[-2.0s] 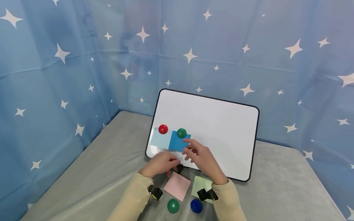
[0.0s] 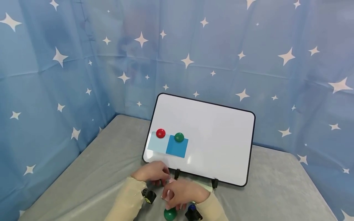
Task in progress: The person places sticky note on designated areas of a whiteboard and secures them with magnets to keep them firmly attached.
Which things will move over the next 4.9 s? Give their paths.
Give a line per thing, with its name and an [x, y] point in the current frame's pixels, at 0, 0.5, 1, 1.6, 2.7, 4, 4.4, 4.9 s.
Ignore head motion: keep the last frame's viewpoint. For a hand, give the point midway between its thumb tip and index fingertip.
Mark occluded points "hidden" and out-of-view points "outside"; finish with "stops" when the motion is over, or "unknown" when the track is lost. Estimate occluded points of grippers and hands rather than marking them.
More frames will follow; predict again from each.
pink sticky note: [172, 187] [174, 184] [173, 184] [172, 181] hidden [194, 148] stops
round green magnet: [170, 214] [171, 215] [172, 212] [171, 208] [185, 183] [198, 155] [205, 145] [206, 142]
left hand: [174, 179] [177, 182] [178, 183] [174, 180] [186, 173] [190, 161] [193, 159] [195, 159]
right hand: [169, 204] [171, 212] [173, 210] [171, 207] [189, 182] [205, 156] [212, 147] [212, 145]

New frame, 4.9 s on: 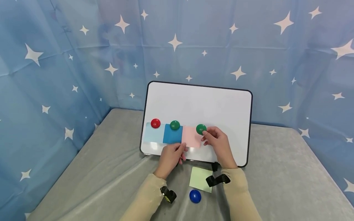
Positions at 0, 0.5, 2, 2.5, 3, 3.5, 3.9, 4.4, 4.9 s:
round green magnet: [201, 129] [197, 130] [195, 128] stops
right hand: [208, 132] [206, 132] [202, 131] [201, 131] [202, 131] [202, 130] [202, 130] [203, 130] [206, 129]

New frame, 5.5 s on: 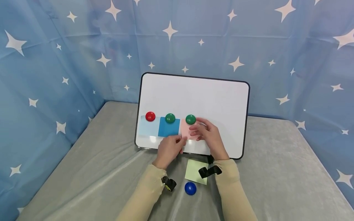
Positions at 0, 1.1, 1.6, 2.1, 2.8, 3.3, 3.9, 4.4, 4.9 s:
left hand: [190, 143] [190, 148] [194, 152] [195, 161] [197, 165] [194, 166] stops
right hand: [201, 122] [203, 122] [207, 122] [204, 125] [196, 134] [196, 146] [194, 169] [190, 187] [192, 194]

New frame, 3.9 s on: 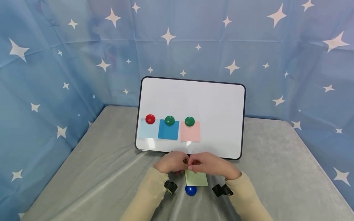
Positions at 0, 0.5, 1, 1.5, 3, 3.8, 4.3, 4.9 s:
light green sticky note: [196, 176] [196, 172] [196, 168] [195, 169] [206, 153] [211, 141] [211, 140] [211, 135]
round blue magnet: [191, 190] [191, 190] [191, 193] [192, 194] [196, 172] [204, 150] [209, 137] [212, 131]
left hand: [193, 169] [192, 167] [192, 168] [191, 168] [200, 153] [203, 146] [206, 145] [206, 141]
right hand: [194, 170] [191, 187] [193, 194] [193, 196] [200, 171] [210, 149] [217, 137] [221, 132]

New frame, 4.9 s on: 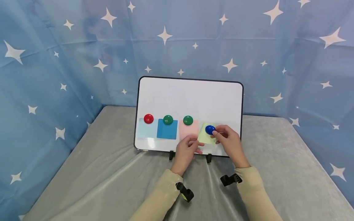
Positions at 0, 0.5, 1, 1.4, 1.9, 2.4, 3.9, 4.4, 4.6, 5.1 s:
round blue magnet: [210, 130] [211, 128] [211, 124] [211, 124] [209, 123] [208, 123] [209, 121] stops
right hand: [219, 130] [220, 129] [221, 125] [220, 124] [218, 123] stops

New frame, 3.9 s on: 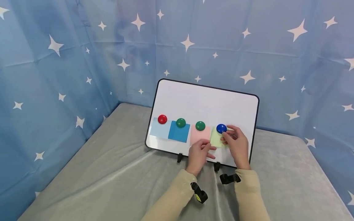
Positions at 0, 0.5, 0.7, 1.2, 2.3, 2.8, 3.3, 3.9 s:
left hand: [216, 143] [217, 144] [218, 143] [218, 143] [214, 142] [206, 137] [215, 141] [217, 143]
right hand: [231, 129] [231, 129] [231, 130] [230, 130] [232, 132] [232, 132] [235, 131] [241, 129]

